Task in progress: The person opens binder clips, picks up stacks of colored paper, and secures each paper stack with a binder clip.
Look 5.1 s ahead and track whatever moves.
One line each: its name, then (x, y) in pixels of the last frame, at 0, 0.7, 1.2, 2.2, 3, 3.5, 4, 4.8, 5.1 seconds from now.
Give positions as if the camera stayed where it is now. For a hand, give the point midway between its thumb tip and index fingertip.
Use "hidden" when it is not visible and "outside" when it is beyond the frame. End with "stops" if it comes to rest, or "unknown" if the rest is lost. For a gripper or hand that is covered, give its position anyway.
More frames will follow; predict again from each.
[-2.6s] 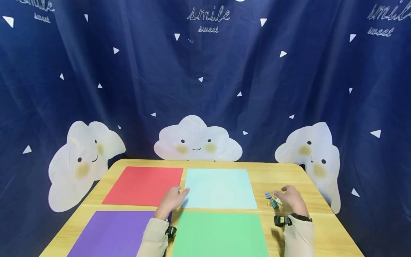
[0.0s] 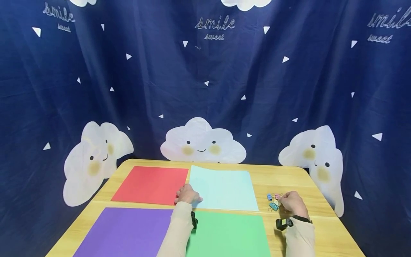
light blue paper stack: (222, 188) (221, 189) (222, 188) (220, 187) (216, 181) (216, 181) (216, 185) stops
yellow binder clip: (279, 203) (279, 200) (278, 196) (277, 193) (272, 190) (268, 189) (265, 185) (261, 183) (260, 183)
left hand: (195, 196) (191, 189) (192, 189) (189, 187) (183, 187) stops
right hand: (282, 203) (283, 200) (282, 195) (280, 192) (275, 189) (272, 188) (267, 185) (263, 183) (263, 183)

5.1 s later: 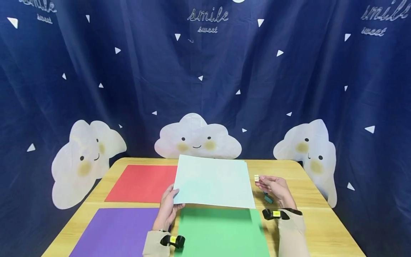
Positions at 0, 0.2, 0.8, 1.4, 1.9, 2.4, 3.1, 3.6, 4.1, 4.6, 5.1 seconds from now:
yellow binder clip: (256, 178) (256, 177) (255, 177) (254, 178) (253, 179) (253, 179) (250, 180) stops
right hand: (259, 178) (259, 178) (257, 178) (255, 179) (254, 180) stops

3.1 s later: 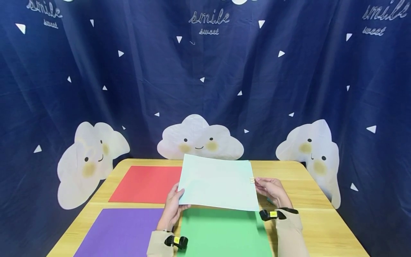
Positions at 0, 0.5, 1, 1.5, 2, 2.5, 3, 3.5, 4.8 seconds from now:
left hand: (182, 186) (183, 186) (183, 186) (185, 188) (187, 187) (188, 187) (190, 189) (187, 187) (189, 214)
right hand: (253, 181) (254, 179) (252, 178) (253, 179) (253, 180) (254, 180) (254, 182) (256, 181) (277, 194)

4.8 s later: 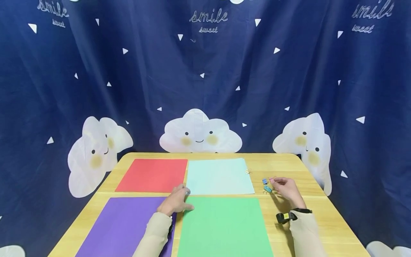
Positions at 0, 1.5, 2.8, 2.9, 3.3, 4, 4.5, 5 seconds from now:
left hand: (191, 202) (190, 208) (187, 207) (188, 204) (188, 205) (185, 212) (184, 208) (187, 205)
right hand: (273, 183) (264, 193) (271, 189) (271, 190) (273, 189) (273, 191) (274, 192) (275, 194)

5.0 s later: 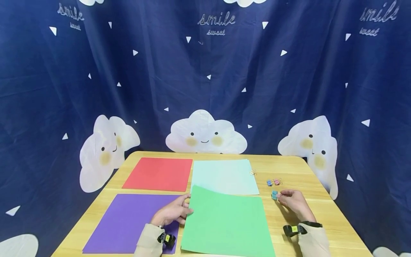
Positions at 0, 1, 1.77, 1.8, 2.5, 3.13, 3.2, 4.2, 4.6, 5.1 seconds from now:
green paper stack: (227, 221) (228, 220) (228, 220) (228, 220) (226, 216) (223, 207) (223, 206) (221, 199) stops
teal binder clip: (274, 195) (275, 194) (276, 194) (275, 194) (277, 193) (275, 193) (275, 193) (267, 190) (265, 189) (263, 190)
left hand: (191, 203) (191, 203) (191, 203) (191, 204) (191, 200) (187, 196) (187, 195) (184, 192) stops
right hand: (279, 195) (279, 192) (278, 199) (278, 199) (281, 194) (278, 191) (277, 191) (269, 188) (267, 189) (266, 191)

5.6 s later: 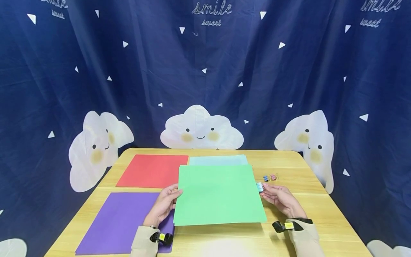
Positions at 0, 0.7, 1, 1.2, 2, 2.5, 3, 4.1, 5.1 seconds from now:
green paper stack: (218, 193) (218, 194) (218, 194) (219, 194) (220, 195) (223, 197) (223, 202) (224, 214) (225, 220)
teal binder clip: (259, 187) (259, 187) (259, 187) (258, 188) (257, 189) (259, 188) (259, 195) (258, 205) (261, 213)
left hand: (179, 189) (181, 188) (180, 189) (180, 189) (181, 189) (183, 190) (182, 193) (186, 203) (186, 207)
right hand: (263, 187) (263, 187) (262, 188) (261, 188) (258, 188) (261, 187) (262, 194) (261, 203) (264, 212)

